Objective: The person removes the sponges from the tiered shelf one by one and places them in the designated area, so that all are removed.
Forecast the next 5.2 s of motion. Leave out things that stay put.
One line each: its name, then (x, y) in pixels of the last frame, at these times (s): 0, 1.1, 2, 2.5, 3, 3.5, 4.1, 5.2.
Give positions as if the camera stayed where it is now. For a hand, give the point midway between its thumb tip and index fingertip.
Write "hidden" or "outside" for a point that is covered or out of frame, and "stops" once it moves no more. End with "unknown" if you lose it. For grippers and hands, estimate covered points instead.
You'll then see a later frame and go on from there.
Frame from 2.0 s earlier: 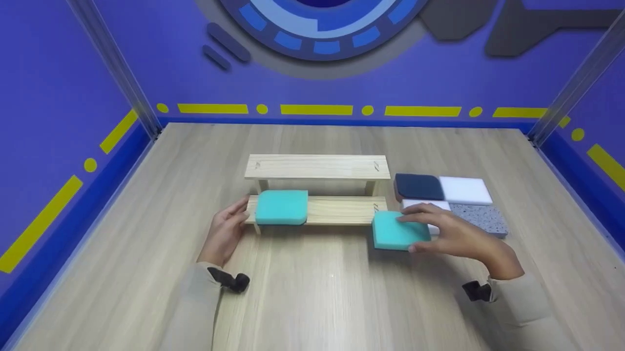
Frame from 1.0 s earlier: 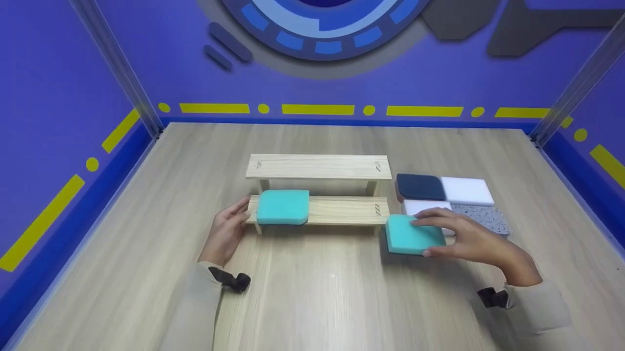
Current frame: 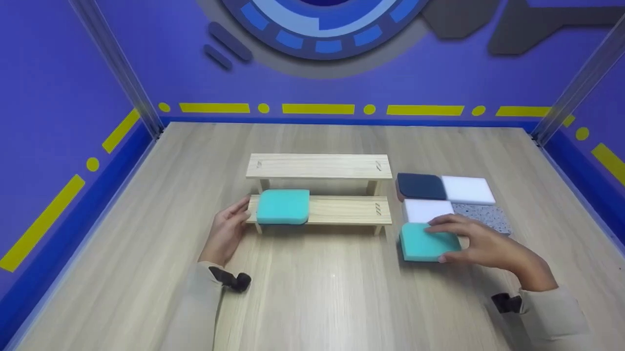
right hand: (434, 250) (440, 252) (440, 254) (440, 253) (425, 230) (390, 217) (345, 211) (303, 210)

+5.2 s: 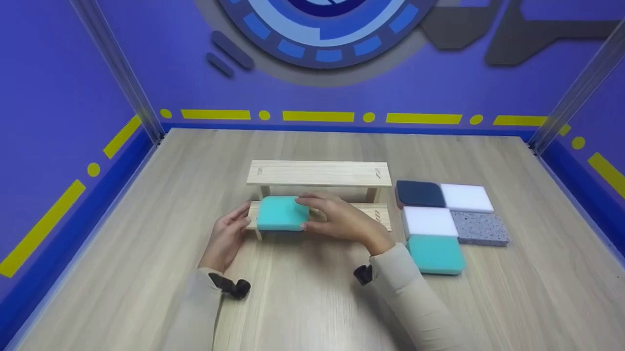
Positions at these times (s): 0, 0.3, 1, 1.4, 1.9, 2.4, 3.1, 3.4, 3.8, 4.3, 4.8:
teal sponge: (283, 214) (283, 213) (284, 213) (283, 213) (284, 214) (286, 215) (288, 218) (290, 218) (295, 218) (303, 220) (314, 218)
right hand: (303, 216) (297, 216) (294, 219) (294, 219) (295, 219) (297, 220) (299, 223) (301, 223) (306, 223) (314, 224) (326, 224)

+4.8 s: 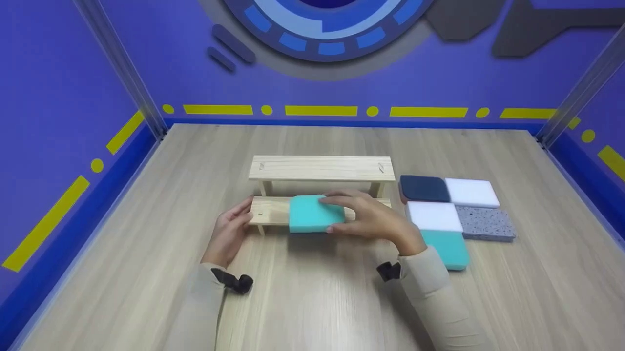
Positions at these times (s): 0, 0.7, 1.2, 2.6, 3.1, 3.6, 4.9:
teal sponge: (316, 214) (343, 211) (362, 211) (413, 214) (435, 215) (456, 220) (494, 239)
right hand: (328, 219) (354, 217) (374, 216) (423, 219) (445, 219) (466, 224) (503, 240)

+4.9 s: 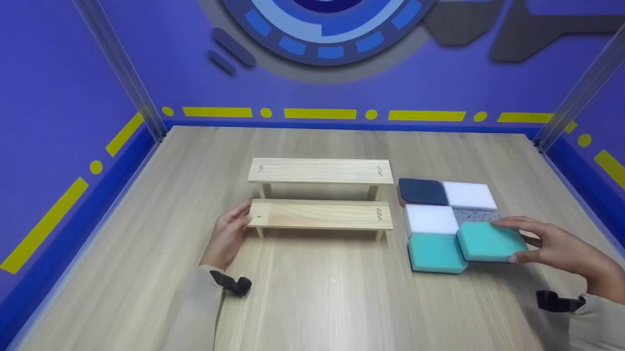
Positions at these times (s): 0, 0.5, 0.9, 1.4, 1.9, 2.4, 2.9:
teal sponge: (491, 242) (499, 248) (500, 252) stops
right hand: (500, 244) (506, 250) (507, 254) (504, 255) stops

